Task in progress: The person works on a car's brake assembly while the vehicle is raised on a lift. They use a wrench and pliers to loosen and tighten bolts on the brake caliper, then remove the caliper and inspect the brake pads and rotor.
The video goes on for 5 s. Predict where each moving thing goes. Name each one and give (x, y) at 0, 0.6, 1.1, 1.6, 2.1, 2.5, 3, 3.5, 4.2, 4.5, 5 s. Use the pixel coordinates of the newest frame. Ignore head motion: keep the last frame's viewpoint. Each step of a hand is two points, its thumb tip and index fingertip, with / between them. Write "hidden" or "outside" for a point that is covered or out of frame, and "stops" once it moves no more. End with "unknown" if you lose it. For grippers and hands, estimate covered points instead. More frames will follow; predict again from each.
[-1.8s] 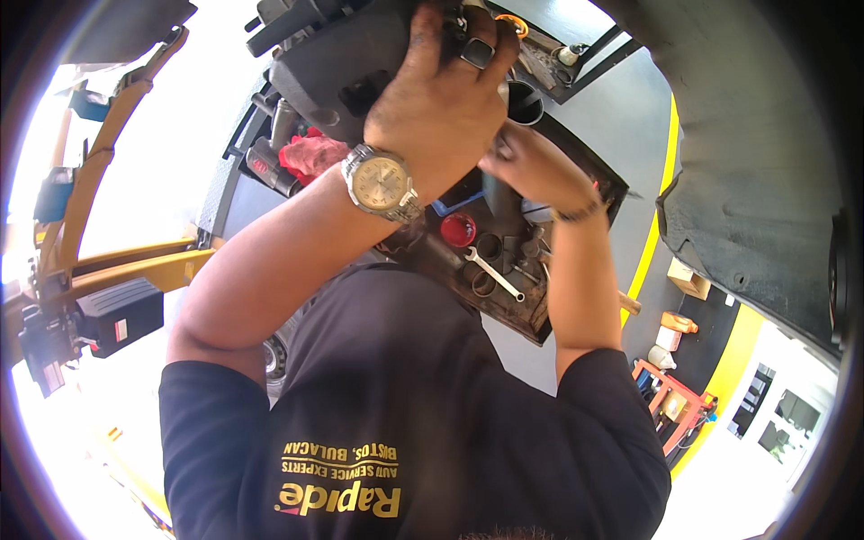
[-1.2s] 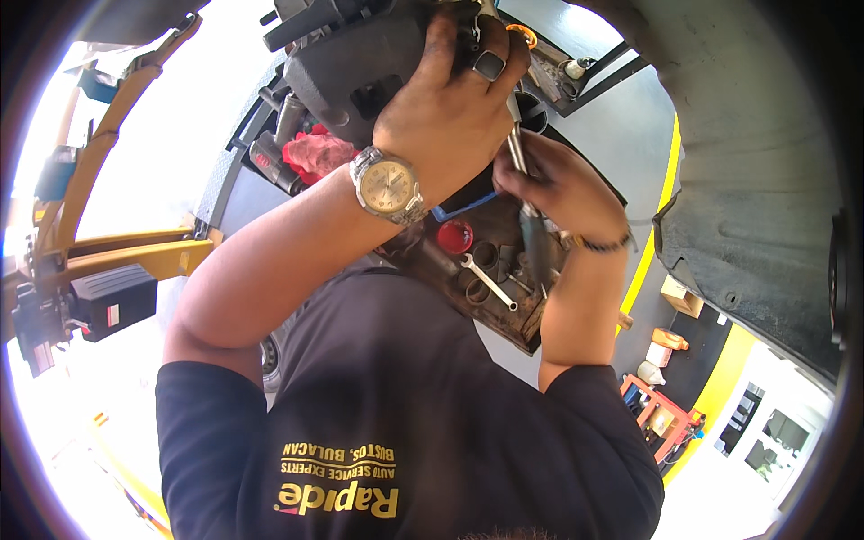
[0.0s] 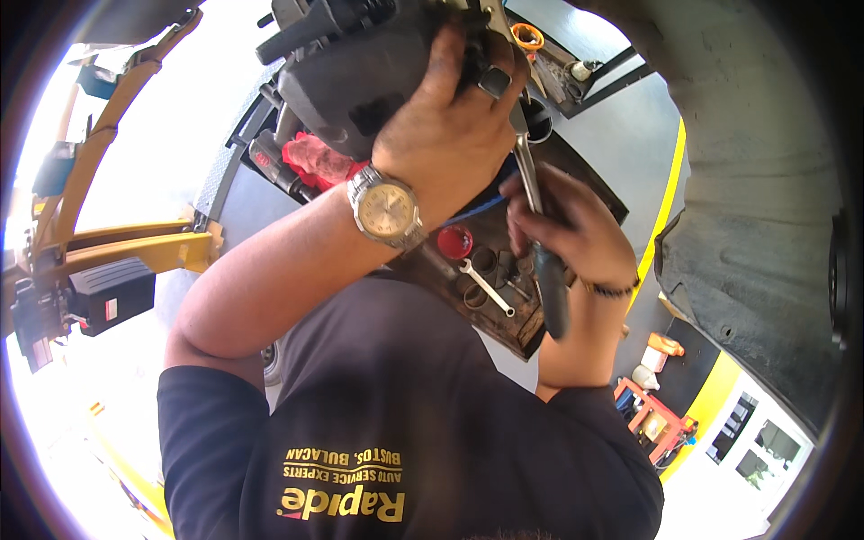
ratchet wrench with teal and black grip: (536, 213) (524, 207) (512, 122) (525, 206) (504, 160) (528, 214) (504, 144) (514, 177) (500, 161) (487, 136) (482, 122)
brake rotor and caliper assembly: (365, 65) (365, 65) (365, 65) (365, 65) (365, 65) (365, 65) (365, 65) (365, 65) (365, 65) (365, 65) (386, 78)
left hand: (488, 126)/(482, 90) (491, 144)/(478, 99) (484, 132)/(475, 101) (483, 132)/(474, 99) (479, 131)/(473, 94) (478, 124)/(472, 97) (476, 120)/(469, 93) (479, 128)/(471, 106) (491, 132)/(492, 102) (295, 51)/outside (310, 51)/(300, 2)
right hand: (504, 210)/(500, 194) (502, 192)/(499, 171) (495, 148)/(495, 135) (502, 171)/(500, 144) (495, 178)/(496, 157) (503, 189)/(503, 173) (486, 170)/(490, 149) (493, 174)/(497, 149) (494, 149)/(480, 132) (509, 136)/(465, 133) (498, 121)/(463, 121)

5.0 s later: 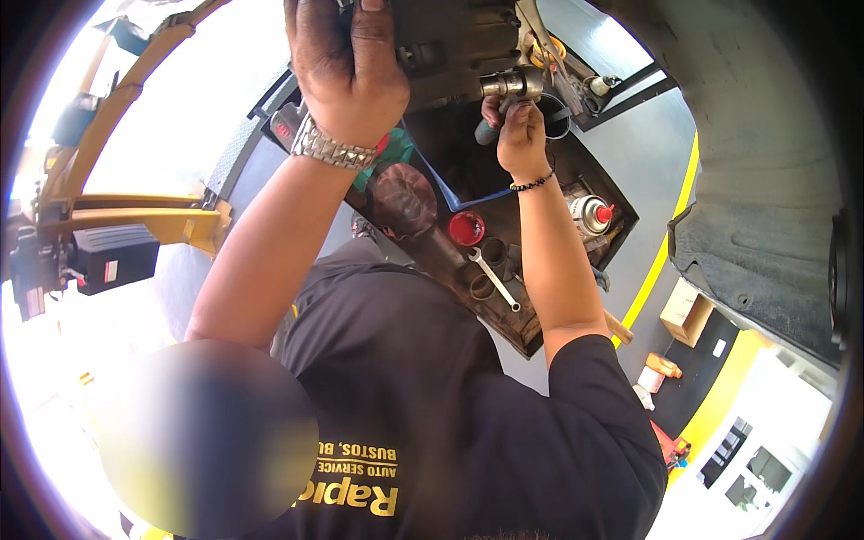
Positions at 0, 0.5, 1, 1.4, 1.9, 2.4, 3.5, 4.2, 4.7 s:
ratchet wrench with teal and black grip: (505, 105) (509, 107) (514, 118) (518, 124) (528, 124) (495, 98) (502, 116) (492, 88) (490, 88)
brake rotor and caliper assembly: (425, 38) (415, 17) (428, 19) (436, 22) outside (434, 9) (449, 32) stops
left hand: (362, 1)/outside (315, 31)/(316, 10) (377, 64)/outside (369, 75)/outside (405, 64)/outside outside outside outside unknown
right hand: (521, 104)/(486, 104) (528, 95)/(500, 117) (535, 106)/(500, 120) (511, 125)/(506, 118) (485, 137)/(497, 136) (468, 125)/(480, 135) (494, 175)/(495, 189) (467, 125)/(474, 134) (470, 125)/(467, 132)

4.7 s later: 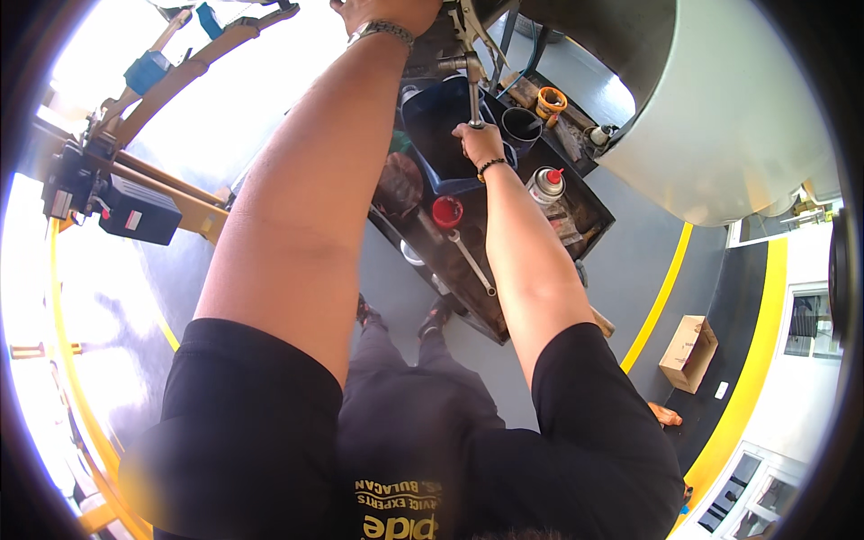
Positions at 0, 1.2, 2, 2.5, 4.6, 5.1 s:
ratchet wrench with teal and black grip: (475, 103) (480, 43) (486, 52) (501, 65) outside outside
left hand: outside outside (458, 9)/outside (451, 10)/outside outside (487, 15)/outside
right hand: (458, 131)/(456, 139) (476, 88)/(492, 89) (500, 118)/(514, 99) (542, 172)/(537, 155) unknown

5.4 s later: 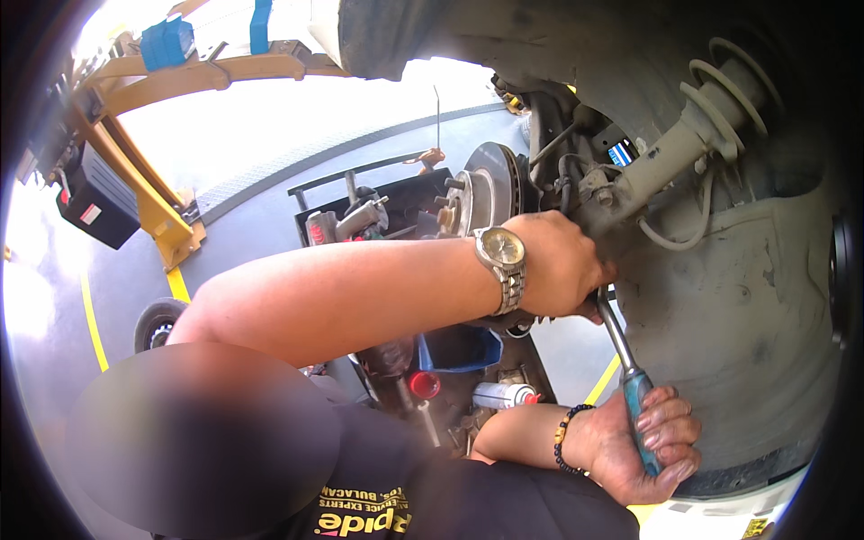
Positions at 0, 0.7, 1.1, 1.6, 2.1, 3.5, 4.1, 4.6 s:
ratchet wrench with teal and black grip: (629, 367) (631, 358) (521, 395) (494, 343) (505, 375) (487, 288) (497, 301) (451, 429)
left hand: (590, 317)/(592, 273) (590, 294)/(606, 260) (552, 376)/(576, 376) (566, 250)/(577, 218) (564, 249)/(565, 213) (565, 265)/(566, 212) (561, 282)/(577, 223) (393, 351)/(405, 333)
right hand: (680, 473)/(661, 456) (689, 437)/(700, 385) (499, 418)/(525, 377) (520, 304)/(496, 313) (517, 306)/(500, 328) (466, 312)/(462, 315) (467, 319)/(465, 327) (441, 453)/(456, 452)

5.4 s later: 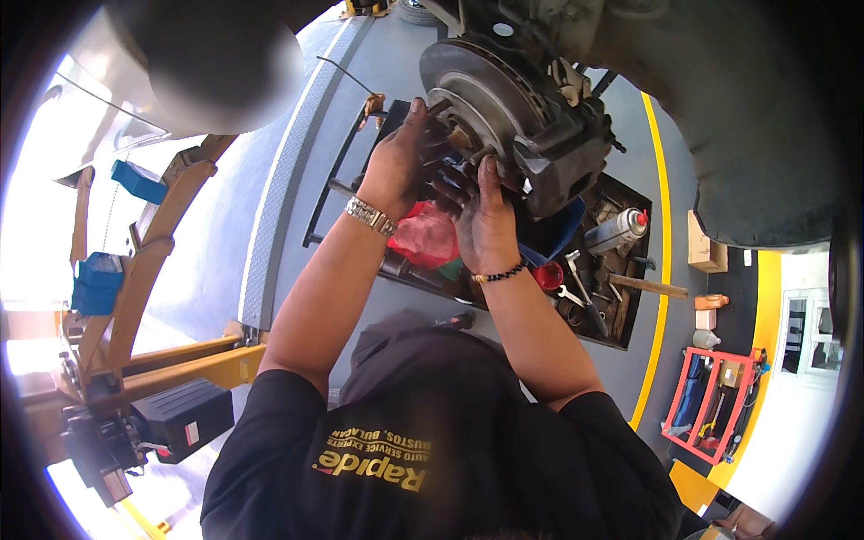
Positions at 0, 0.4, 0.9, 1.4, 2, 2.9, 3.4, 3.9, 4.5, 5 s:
brake rotor and caliper assembly: (516, 121) (507, 115) (510, 116) (480, 132) (519, 134) (513, 119) (511, 124) (510, 130) (507, 127) (503, 136)
left hand: (416, 101)/(442, 119) (413, 102)/(408, 80) (422, 17)/(461, 28) (382, 15)/(412, 17) (434, 132)/(426, 116) (451, 99)/(455, 130) (458, 130)/(434, 120) (430, 85)/(470, 117) (459, 114)/(463, 130) (450, 182)/(456, 145)
right hand: (496, 160)/(458, 158) (440, 183)/(458, 177) (526, 175)/(591, 188) (587, 189)/(584, 184) (594, 242)/(600, 230) (473, 149)/(457, 149) (467, 161)/(439, 140) (469, 133)/(459, 146) (477, 158)/(450, 129) (478, 175)/(437, 142)

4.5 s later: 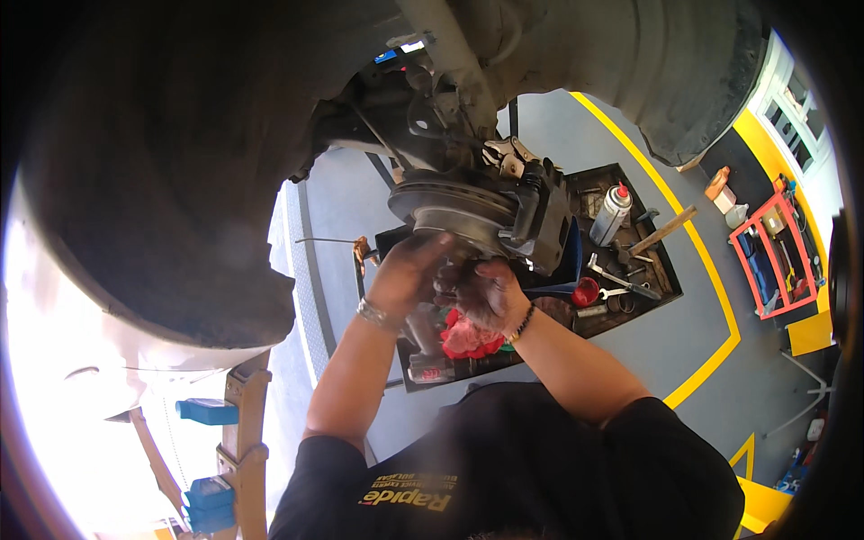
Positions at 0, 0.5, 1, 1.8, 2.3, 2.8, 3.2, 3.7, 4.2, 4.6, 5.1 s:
brake rotor and caliper assembly: (481, 219) (480, 234) (491, 255) (505, 251) (482, 279) (457, 286) (468, 268) (468, 268) (468, 268) (468, 268) hidden
silver locking pliers: (508, 157) (508, 157) (508, 157) (508, 157) (508, 157) (508, 157) (516, 157) (584, 118) (586, 101) (585, 97) (614, 116)
left hand: (441, 235)/(450, 242) (469, 292)/(455, 260) (442, 271)/(440, 254) (471, 280)/(448, 244) (405, 285)/(395, 273) (531, 355)/(524, 349) (543, 342)/(531, 330) (570, 192)/(560, 159) (542, 150)/(548, 129) (527, 149)/(540, 124) (534, 141)/(559, 109)
right hand: (476, 261)/(441, 249) (485, 270)/(437, 263) (506, 312)/(462, 312) (489, 284)/(460, 272) (485, 355)/(462, 319) (591, 212)/(577, 197) (547, 195)/(549, 134) (582, 102)/(575, 87) (569, 160)/(550, 159) (547, 193)/(538, 184) (541, 201)/(529, 183)

